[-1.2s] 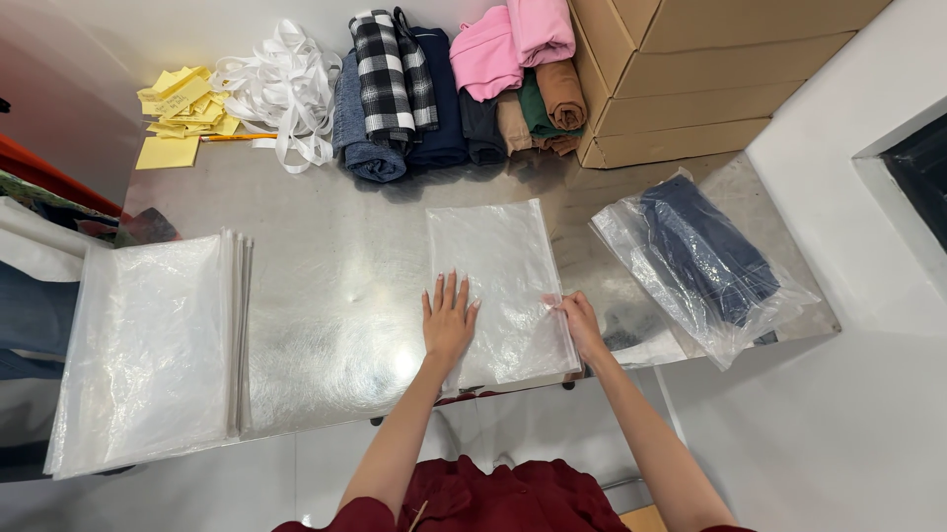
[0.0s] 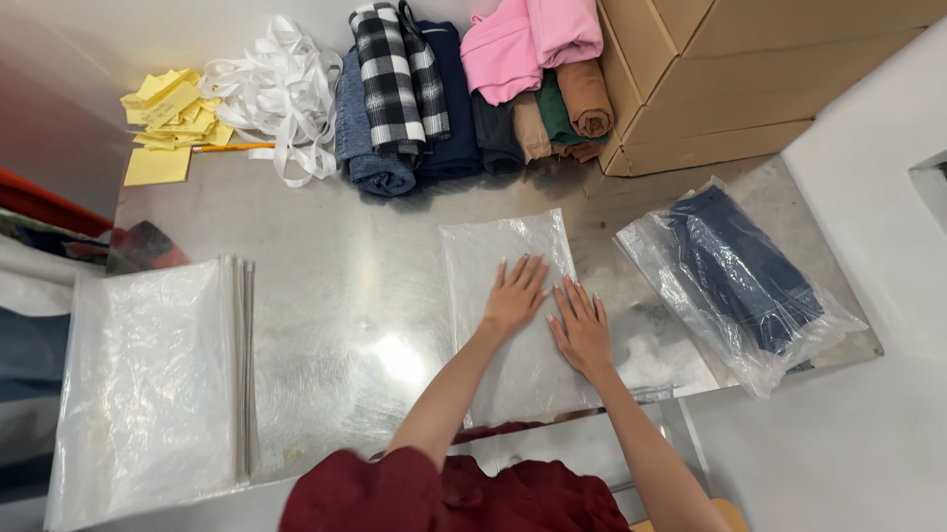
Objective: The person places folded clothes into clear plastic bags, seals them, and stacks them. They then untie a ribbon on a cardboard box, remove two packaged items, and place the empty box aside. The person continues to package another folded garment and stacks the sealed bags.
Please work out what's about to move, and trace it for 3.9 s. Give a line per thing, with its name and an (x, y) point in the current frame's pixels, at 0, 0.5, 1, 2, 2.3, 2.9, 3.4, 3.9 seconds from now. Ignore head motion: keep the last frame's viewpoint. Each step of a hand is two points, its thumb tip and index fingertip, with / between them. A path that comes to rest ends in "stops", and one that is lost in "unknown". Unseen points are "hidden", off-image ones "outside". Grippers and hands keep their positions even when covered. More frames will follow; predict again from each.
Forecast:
empty clear plastic bag: (518, 318) (518, 318) (518, 318) (432, 369) (240, 365) (191, 377) (151, 384) (140, 385)
left hand: (549, 292)/(548, 264) (461, 260)/(446, 242) (483, 365)/(464, 337) (380, 362)/(375, 378) (130, 348)/(135, 335) (120, 375)/(101, 370) (105, 331)/(64, 318) (164, 308)/(156, 282)
right hand: (548, 316)/(552, 286) (546, 314)/(550, 285) (547, 318)/(552, 290) (487, 324)/(502, 324) (315, 331)/(312, 346) (257, 329)/(267, 331) (198, 335)/(220, 308) (195, 312)/(204, 276)

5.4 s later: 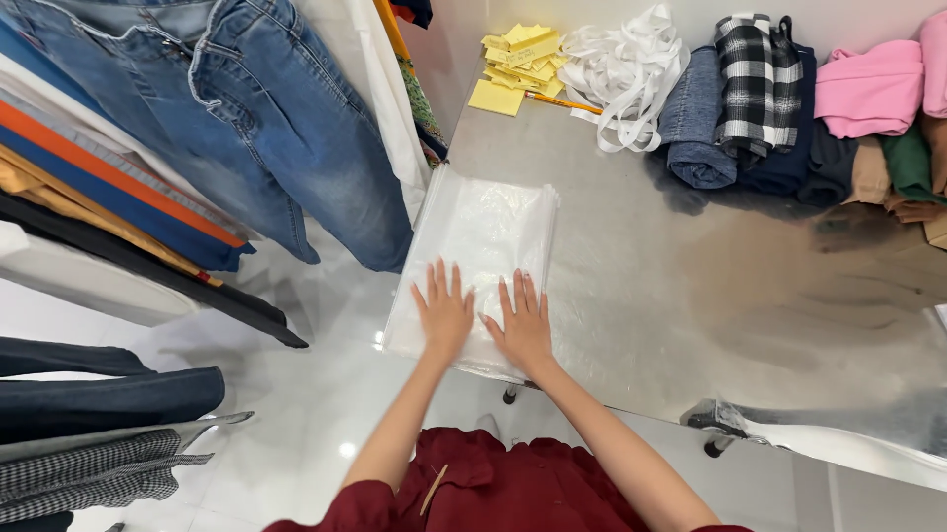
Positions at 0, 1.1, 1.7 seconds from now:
left hand: (473, 290)/(456, 267) (658, 205)/(665, 208) (934, 281)/(929, 290)
right hand: (482, 315)/(500, 281) (810, 302)/(795, 286) outside

